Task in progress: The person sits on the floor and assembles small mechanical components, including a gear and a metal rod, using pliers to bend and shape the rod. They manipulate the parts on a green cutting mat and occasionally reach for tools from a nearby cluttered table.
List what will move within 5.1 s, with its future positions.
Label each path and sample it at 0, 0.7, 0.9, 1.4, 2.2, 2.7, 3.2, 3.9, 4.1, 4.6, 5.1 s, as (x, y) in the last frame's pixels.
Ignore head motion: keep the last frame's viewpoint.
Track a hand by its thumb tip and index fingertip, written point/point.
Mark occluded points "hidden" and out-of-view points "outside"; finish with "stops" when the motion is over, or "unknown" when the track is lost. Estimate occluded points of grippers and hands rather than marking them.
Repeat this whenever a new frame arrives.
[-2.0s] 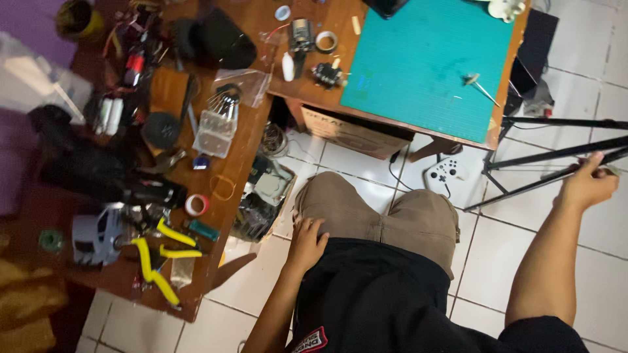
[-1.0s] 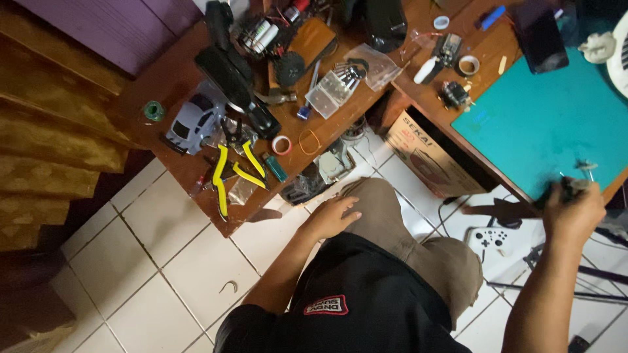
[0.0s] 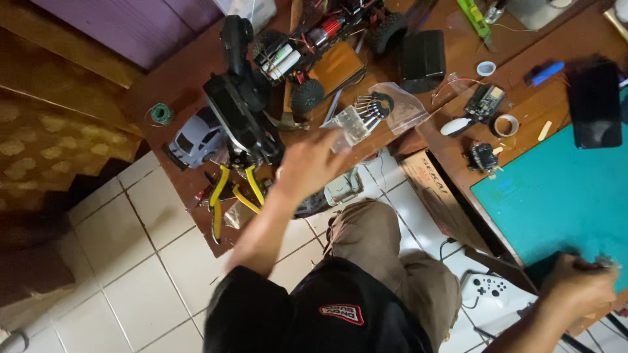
gear on a metal rod: (603, 263) (593, 263) (595, 267) (596, 268) (595, 268) (596, 268) (595, 269) (594, 267) (592, 264) (589, 276) (594, 286)
left hand: (348, 149)/(342, 131) (267, 74)/(307, 52) (261, 77)/(301, 50) (261, 77)/(306, 45) (264, 78)/(307, 48) (271, 75)/(312, 44) (271, 78)/(311, 45) (270, 75)/(313, 37) (276, 53)/(311, 33) (390, 141)/(392, 123) (403, 117)/(405, 112)
right hand: (581, 274)/(588, 268) (568, 272)/(573, 268) (569, 272)/(575, 270) (570, 273)/(574, 271) (568, 271)/(572, 274) (570, 272)/(574, 275) (569, 271)/(573, 273) (564, 265)/(571, 268) (569, 269)/(577, 270) (571, 270)/(577, 279) (577, 275)/(583, 283)

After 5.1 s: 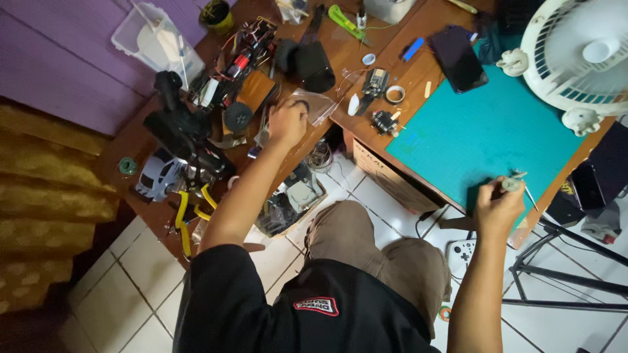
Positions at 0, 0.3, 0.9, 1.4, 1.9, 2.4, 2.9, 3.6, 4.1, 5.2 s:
gear on a metal rod: (509, 184) (510, 189) (513, 196) (513, 198) (517, 198) (499, 207) (451, 177) (470, 147) (477, 155) (484, 139)
hex key set on a ring: (300, 106) (300, 106) (303, 111) (302, 96) (324, 67) (446, 178) (456, 133) (452, 139) (451, 143) (453, 131)
left hand: (307, 116)/(306, 112) (280, 81)/(280, 82) (313, 129)/(303, 99) (309, 113)/(297, 90) (345, 62)/(322, 48) (469, 179)/(472, 148) (442, 148)/(447, 153) (437, 138)/(437, 137) (446, 126)/(450, 117) (444, 114)/(448, 109)
right hand: (494, 182)/(500, 186) (493, 186)/(501, 188) (494, 191)/(503, 193) (494, 193)/(502, 196) (499, 192)/(508, 196) (482, 197)/(488, 199) (438, 164)/(449, 168) (446, 147)/(472, 135) (449, 156)/(468, 157) (453, 142)/(472, 145)

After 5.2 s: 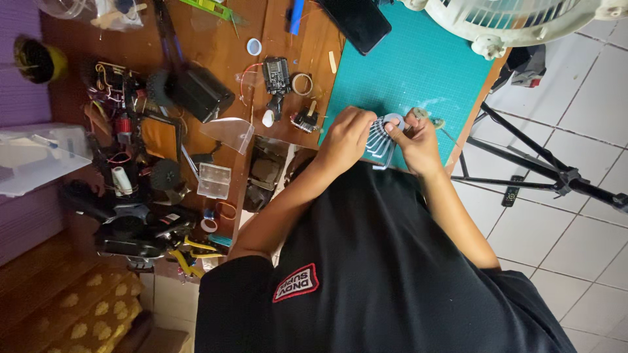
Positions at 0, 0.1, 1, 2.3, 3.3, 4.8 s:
gear on a metal rod: (417, 116) (416, 115) (414, 122) (346, 123) (339, 122) (371, 137)
hex key set on a ring: (385, 133) (384, 133) (380, 141) (202, 148) (200, 128) (214, 132)
left hand: (370, 122)/(372, 117) (369, 123)/(369, 118) (366, 129)/(365, 124) (201, 153)/(189, 150) (201, 144)/(189, 140) (370, 145)/(368, 130)
right hand: (388, 126)/(407, 129) (387, 126)/(405, 130) (384, 132)/(406, 136) (348, 128)/(337, 134) (345, 137)/(329, 130) (412, 146)/(410, 129)

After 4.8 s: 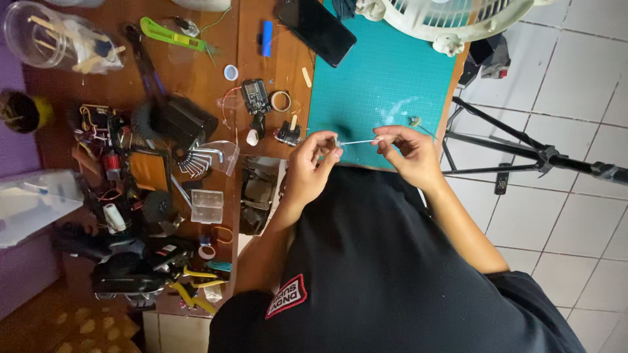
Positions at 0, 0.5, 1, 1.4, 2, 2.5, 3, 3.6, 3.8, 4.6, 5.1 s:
gear on a metal rod: (341, 143) (353, 155) (357, 158) (355, 141) (353, 134) (354, 134) (353, 136) (325, 146) (324, 147) (327, 141) (329, 115)
gear on a metal rod: (415, 122) (415, 122) (415, 122) (413, 122) (377, 123) (374, 124) hidden hidden hidden hidden hidden
yellow-handled wire stripper pliers: (178, 277) (178, 277) (178, 277) (178, 277) (178, 277) (178, 277) (178, 277) (178, 277) (178, 277) (186, 274) (169, 331)
left hand: (340, 151)/(336, 137) (359, 161)/(351, 148) (367, 159)/(358, 152) (358, 147)/(353, 136) (355, 141)/(353, 130) (355, 140)/(353, 130) (357, 143)/(355, 131) (267, 193)/(259, 192) (203, 252)/(202, 257) (188, 270)/(178, 296) (158, 299)/(162, 308)
right hand: (381, 146)/(376, 131) (375, 149)/(376, 141) (397, 142)/(397, 132) (409, 128)/(422, 113) (382, 124)/(379, 116) (376, 126)/(379, 110) (363, 138)/(360, 132) (328, 147)/(330, 143) (328, 147)/(328, 144) (330, 143)/(329, 140) (336, 117)/(331, 115)

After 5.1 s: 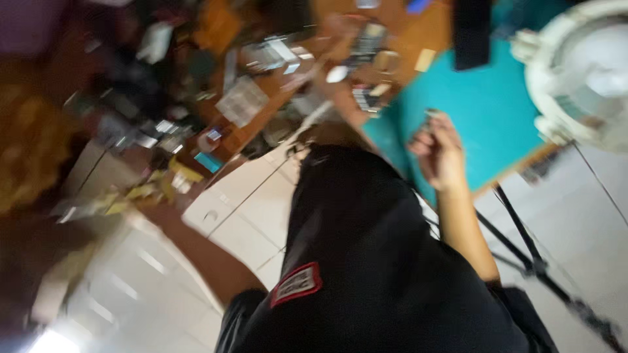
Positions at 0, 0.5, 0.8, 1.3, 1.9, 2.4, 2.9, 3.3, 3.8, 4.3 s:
gear on a metal rod: (431, 116) (483, 100) (531, 138) (524, 162) (497, 167) (491, 189) (492, 201) (492, 180) (488, 179) (492, 187)
yellow-handled wire stripper pliers: (132, 196) (320, 140) (419, 150) (434, 154) (427, 165) (426, 178) (432, 185) (438, 167) (444, 168) (443, 170)
left hand: (142, 161)/(135, 171) (333, 163)/(333, 140) (407, 171)/(410, 135) (422, 175)/(422, 150) (414, 194)/(424, 172) (405, 208)/(410, 192) (411, 212)/(415, 197) (422, 196)/(436, 173) (426, 196)/(433, 179) (426, 200)/(438, 181)
right hand: (436, 123)/(432, 117) (473, 118)/(492, 91) (521, 137)/(540, 134) (515, 153)/(524, 164) (498, 169)/(505, 171) (490, 190)/(501, 199) (494, 203)/(501, 209) (493, 192)/(498, 195) (490, 191)/(494, 192) (485, 185)/(494, 188)

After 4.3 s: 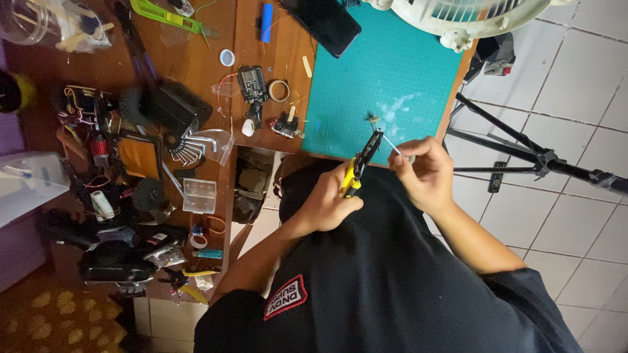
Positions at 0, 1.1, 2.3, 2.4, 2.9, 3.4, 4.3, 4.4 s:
gear on a metal rod: (404, 156) (383, 159) (384, 162) (387, 161) (385, 159) (385, 161) (386, 154) (388, 159)
yellow-handled wire stripper pliers: (357, 168) (365, 151) (360, 156) (358, 156) (358, 159) (357, 154) (359, 159) (359, 160)
left hand: (360, 200)/(361, 177) (380, 187)/(358, 156) (372, 191)/(358, 170) (371, 191)/(361, 167) (368, 194)/(361, 169) (370, 191)/(358, 160) (369, 194)/(368, 169) (368, 197)/(368, 171)
right hand: (398, 158)/(406, 157) (383, 163)/(384, 161) (379, 162)/(382, 158) (380, 161)/(381, 158) (393, 155)/(399, 173) (388, 153)/(387, 173) (390, 158)/(387, 169) (387, 162)/(387, 175)

